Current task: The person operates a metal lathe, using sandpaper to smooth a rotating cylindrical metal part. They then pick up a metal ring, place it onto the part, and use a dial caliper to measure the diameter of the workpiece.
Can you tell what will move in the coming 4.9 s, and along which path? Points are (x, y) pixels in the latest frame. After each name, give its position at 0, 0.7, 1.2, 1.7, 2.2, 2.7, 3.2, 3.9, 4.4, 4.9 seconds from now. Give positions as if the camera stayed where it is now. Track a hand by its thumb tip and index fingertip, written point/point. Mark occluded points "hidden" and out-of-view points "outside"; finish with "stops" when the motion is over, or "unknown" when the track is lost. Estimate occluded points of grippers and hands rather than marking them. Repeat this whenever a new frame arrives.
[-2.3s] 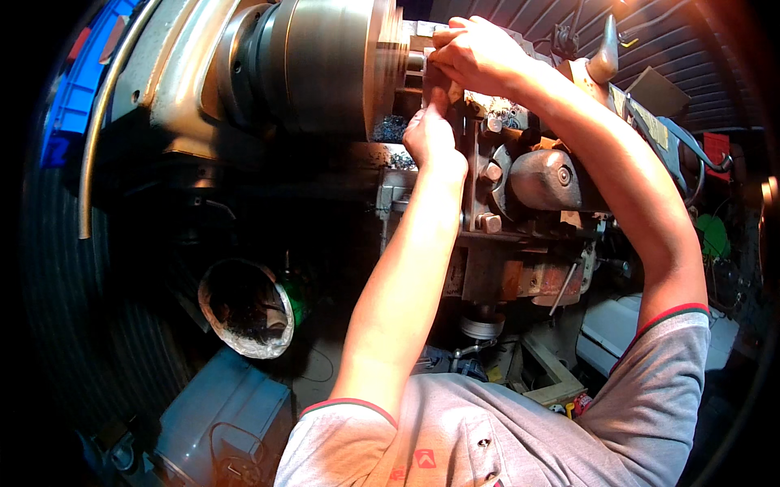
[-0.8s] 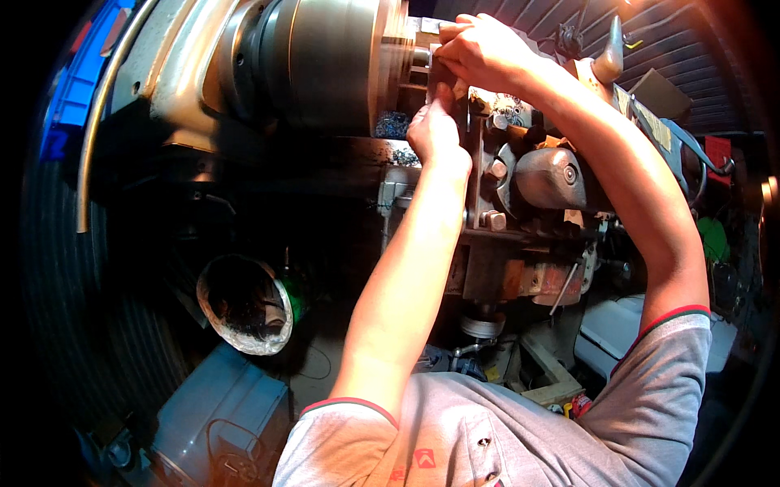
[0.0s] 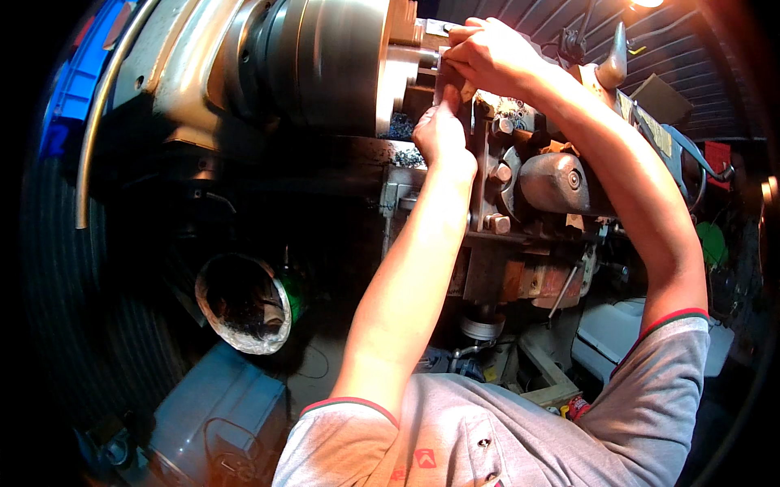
flat sandpaper strip: (447, 77) (468, 67) (448, 75) stops
right hand: (456, 62)/(458, 58) (486, 57)/(485, 53) (462, 62)/(458, 57) (460, 66)/(454, 58) (457, 63)/(452, 57) stops

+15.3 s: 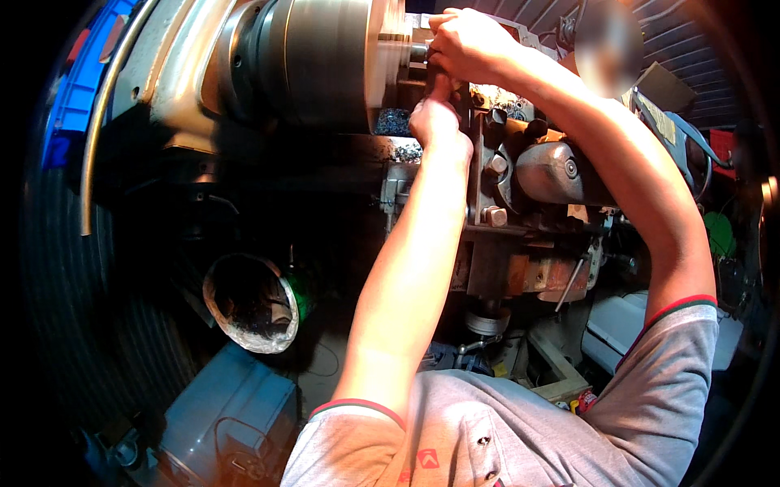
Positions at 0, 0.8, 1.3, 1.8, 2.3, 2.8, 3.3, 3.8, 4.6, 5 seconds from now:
right hand: (446, 61)/(454, 61) (454, 56)/(462, 57) (468, 49)/(471, 57) (441, 59)/(440, 51) (441, 56)/(443, 53) (439, 52)/(442, 50) (438, 54)/(439, 52) (437, 51)/(442, 51) (436, 52)/(442, 49) (439, 49)/(446, 44)

